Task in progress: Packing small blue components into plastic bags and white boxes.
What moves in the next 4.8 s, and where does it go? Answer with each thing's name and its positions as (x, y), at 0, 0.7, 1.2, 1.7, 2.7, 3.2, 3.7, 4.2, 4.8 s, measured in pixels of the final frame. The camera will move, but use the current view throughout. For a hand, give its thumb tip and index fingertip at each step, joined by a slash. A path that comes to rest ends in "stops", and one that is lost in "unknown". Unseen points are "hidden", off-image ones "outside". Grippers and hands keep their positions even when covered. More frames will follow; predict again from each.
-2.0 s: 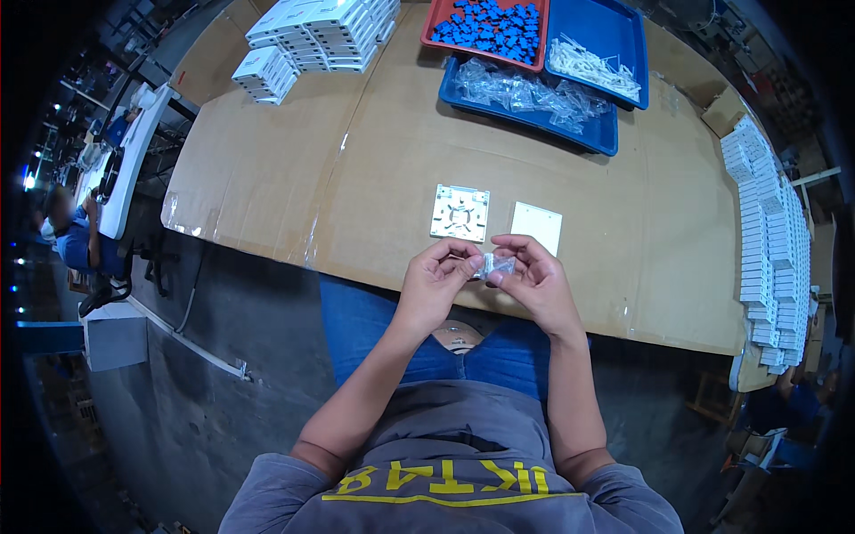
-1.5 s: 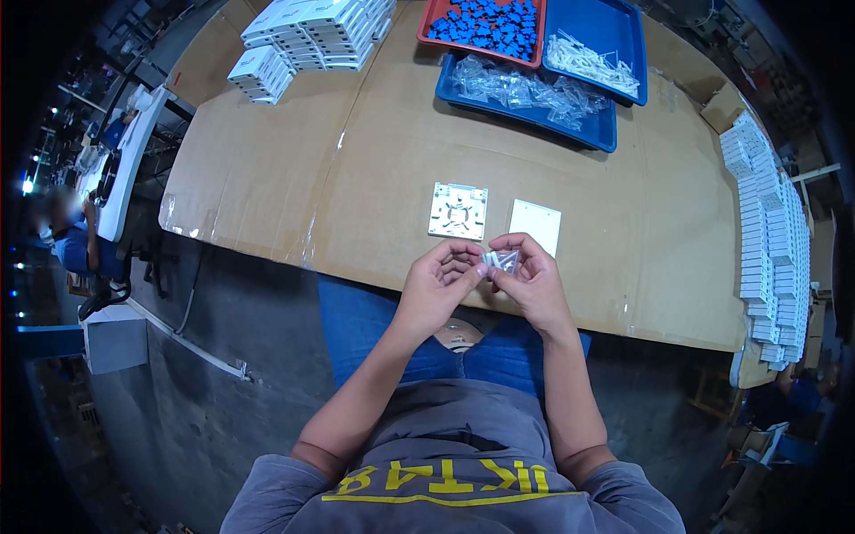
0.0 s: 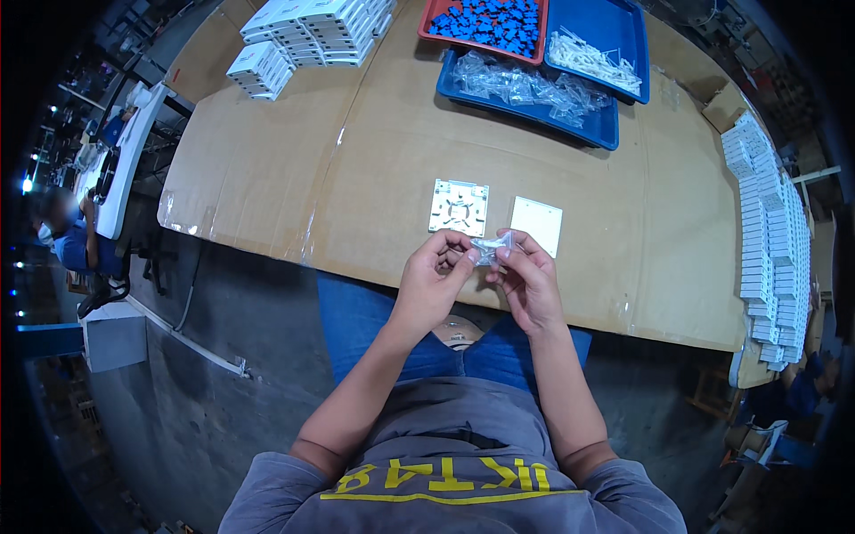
small clear plastic bag of screws: (489, 248) (481, 251) (473, 259) (474, 255) (479, 253) (481, 257) (482, 259) (477, 260) (465, 211)
left hand: (473, 256)/(471, 249) (472, 255)/(465, 232) (463, 251)/(461, 235) (466, 251)/(455, 231) (463, 252)/(460, 246) (463, 253)/(464, 248) (472, 260)/(471, 244) (462, 253)/(472, 251) (454, 211)/(454, 201)
right hand: (502, 251)/(501, 236) (490, 263)/(484, 247) (488, 263)/(484, 256) (478, 265)/(477, 245) (492, 257)/(491, 249) (494, 257)/(493, 248) (492, 257)/(494, 241) (495, 259)/(489, 252) (482, 222)/(479, 208)

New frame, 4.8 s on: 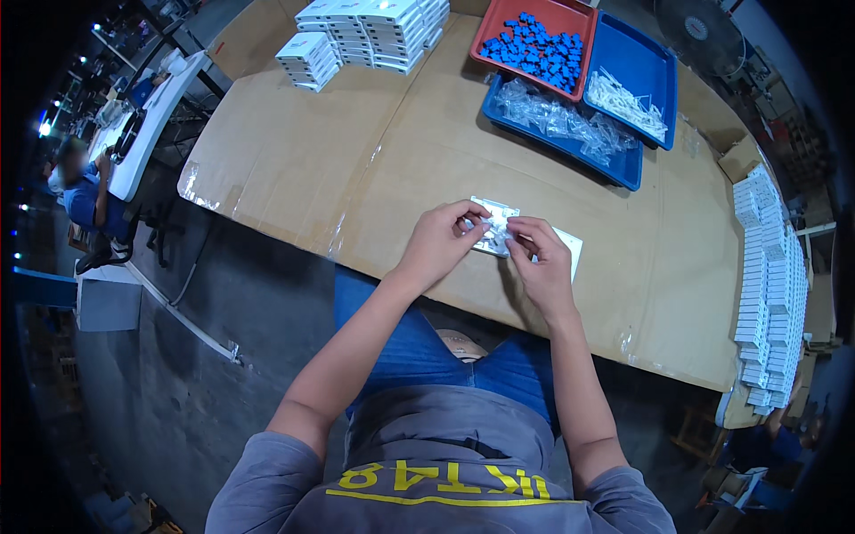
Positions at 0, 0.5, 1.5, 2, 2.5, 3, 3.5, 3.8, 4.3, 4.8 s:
small clear plastic bag of screws: (494, 230) (489, 233) (493, 236) (513, 236) (517, 223) stops
small blue plastic component: hidden hidden hidden hidden hidden hidden outside (654, 23) (611, 144) (598, 173)
left hand: (484, 228)/(486, 219) (478, 230)/(475, 223) (485, 258)/(483, 240) (510, 259)/(508, 202) (511, 251)/(506, 195) (515, 249)/(508, 198) (511, 249)/(507, 198) (511, 249)/(507, 196) (511, 246)/(508, 194) (501, 248)/(499, 186)
right hand: (509, 242)/(508, 229) (504, 242)/(507, 237) (512, 252)/(511, 247) (533, 243)/(534, 243) (545, 47)/(545, 43) (527, 27)/(530, 22) (584, 8)/outside (640, 48)/(659, 40) (621, 158)/(612, 148) (604, 182)/(595, 166)

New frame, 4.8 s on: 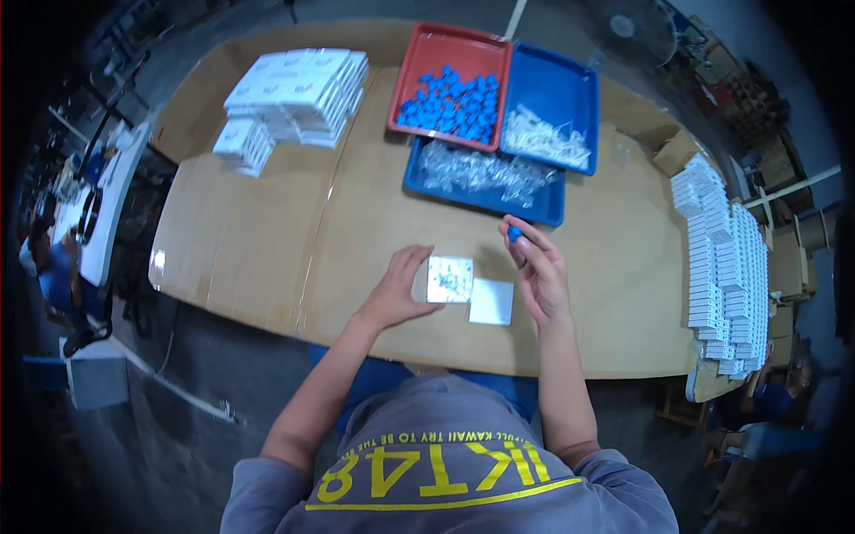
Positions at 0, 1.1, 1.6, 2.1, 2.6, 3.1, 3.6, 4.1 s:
small clear plastic bag of screws: (450, 282) (450, 282) (450, 282) (450, 282) (449, 277) (414, 281) (424, 302) (441, 313)
white square plastic box base: (450, 280) (447, 281) (445, 278) (447, 273) (448, 276) (417, 281) (425, 305) (441, 314)
white square plastic box lid: (492, 302) (492, 302) (492, 302) (492, 302) (489, 298) (503, 274) (537, 256) (478, 271)
small blue plastic component: (514, 234) (440, 265) (444, 260) (439, 253) (444, 254) (425, 263) (445, 319) (462, 327)
left hand: (441, 304)/(431, 250) (445, 304)/(438, 252) (441, 302)/(437, 252) (437, 297)/(427, 251) (455, 303)/(435, 260) (411, 296)/(377, 257) (393, 280)/(439, 276) (410, 288)/(458, 295)
right hand: (522, 240)/(514, 223) (447, 273)/(447, 259) (447, 278)/(443, 262) (500, 285)/(499, 266) (500, 319)/(498, 296) (515, 274)/(526, 263) (571, 264)/(544, 230) (505, 251)/(471, 245)

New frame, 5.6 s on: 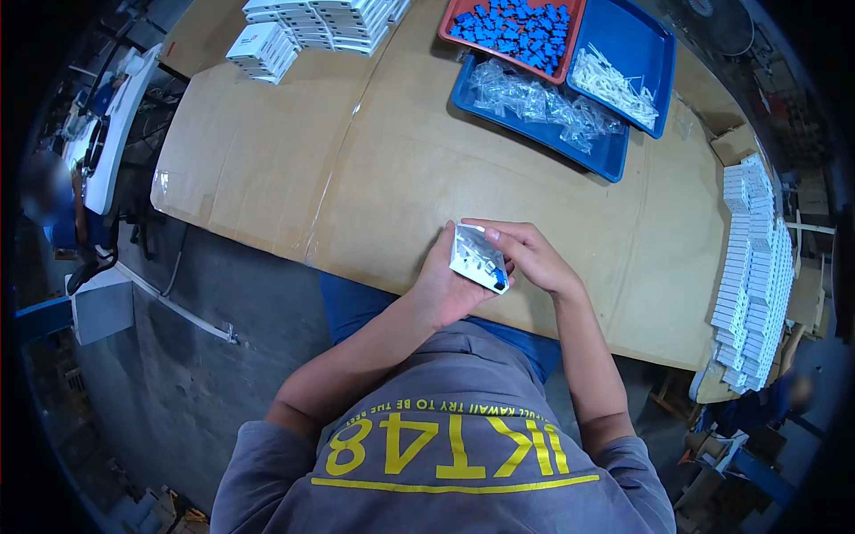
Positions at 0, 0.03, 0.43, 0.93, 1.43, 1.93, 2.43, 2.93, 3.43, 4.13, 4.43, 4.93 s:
small clear plastic bag of screws: (474, 255) (474, 255) (473, 254) (473, 254) (474, 257) (480, 250) (488, 242) (499, 249) (496, 252) (493, 253) stops
white square plastic box base: (477, 260) (477, 260) (474, 258) (474, 258) (473, 258) (469, 254) (487, 246) (497, 253) (494, 255) stops
white square plastic box lid: (480, 238) (480, 238) (477, 238) (477, 239) (475, 237) (477, 248) (509, 222) (528, 214) (500, 223) (495, 228) (492, 232) (491, 234)
small blue plastic component: (500, 278) (500, 278) (497, 274) (495, 273) (497, 280) (502, 277) (507, 273) (520, 278) (518, 276) (513, 277) stops
left hand: (455, 225)/(495, 227) (455, 224)/(495, 227) (451, 225)/(489, 226) (461, 223)/(490, 226) (450, 217)/(490, 223) (449, 215)/(489, 223) (452, 195)/(508, 209) (470, 208)/(523, 223) (466, 211)/(516, 216) (467, 212)/(511, 223) (463, 215)/(506, 225) (466, 218)/(504, 226)
right hand: (485, 234)/(466, 231) (484, 234)/(466, 231) (479, 228)/(464, 234) (475, 224)/(464, 243) (483, 252)/(474, 226) (480, 291)/(479, 231) (532, 276)/(527, 201) (543, 217)/(510, 190) (508, 244)/(490, 210) (508, 231)/(485, 219) (504, 234)/(482, 223) (497, 229)/(479, 228)

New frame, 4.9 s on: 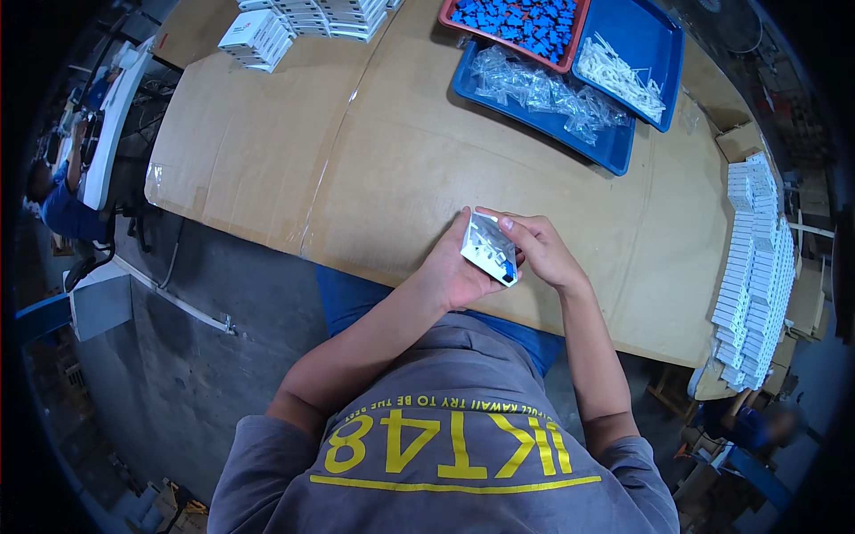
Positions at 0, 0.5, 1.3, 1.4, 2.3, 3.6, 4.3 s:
white square plastic box lid: (493, 228) (490, 230) (489, 230) (490, 229) (494, 255) (505, 253) (528, 223)
right hand: (498, 221)/(480, 219) (499, 222)/(479, 219) (493, 222)/(478, 220) (493, 223)/(477, 222) (488, 291)/(490, 230) (489, 303)/(495, 227) (544, 217)/(517, 196)

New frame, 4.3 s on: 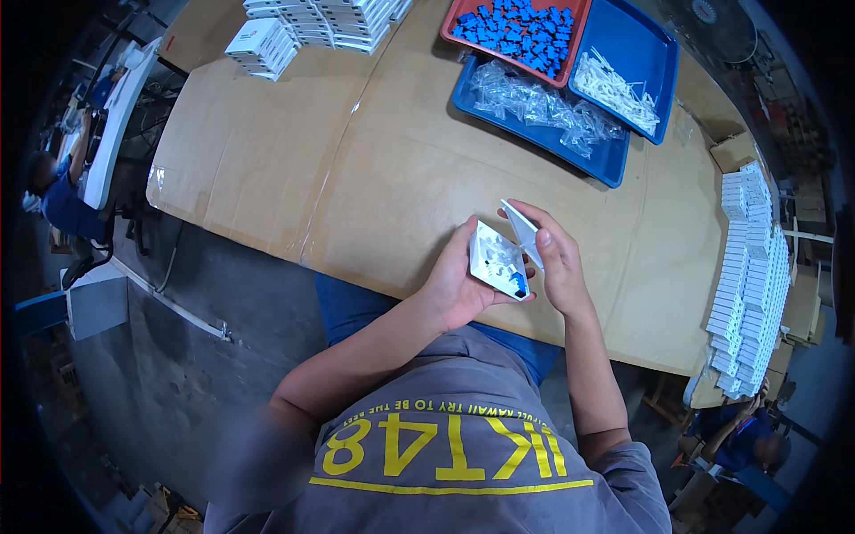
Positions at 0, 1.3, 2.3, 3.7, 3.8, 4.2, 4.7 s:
white square plastic box lid: (524, 234) (491, 236) (498, 261) (498, 242) stops
right hand: (539, 228)/(514, 208) (495, 228)/(481, 228) (493, 294)/(497, 238) (505, 245)/(489, 227) (504, 242)/(488, 226) (499, 242)/(485, 225) (503, 234)/(483, 230)

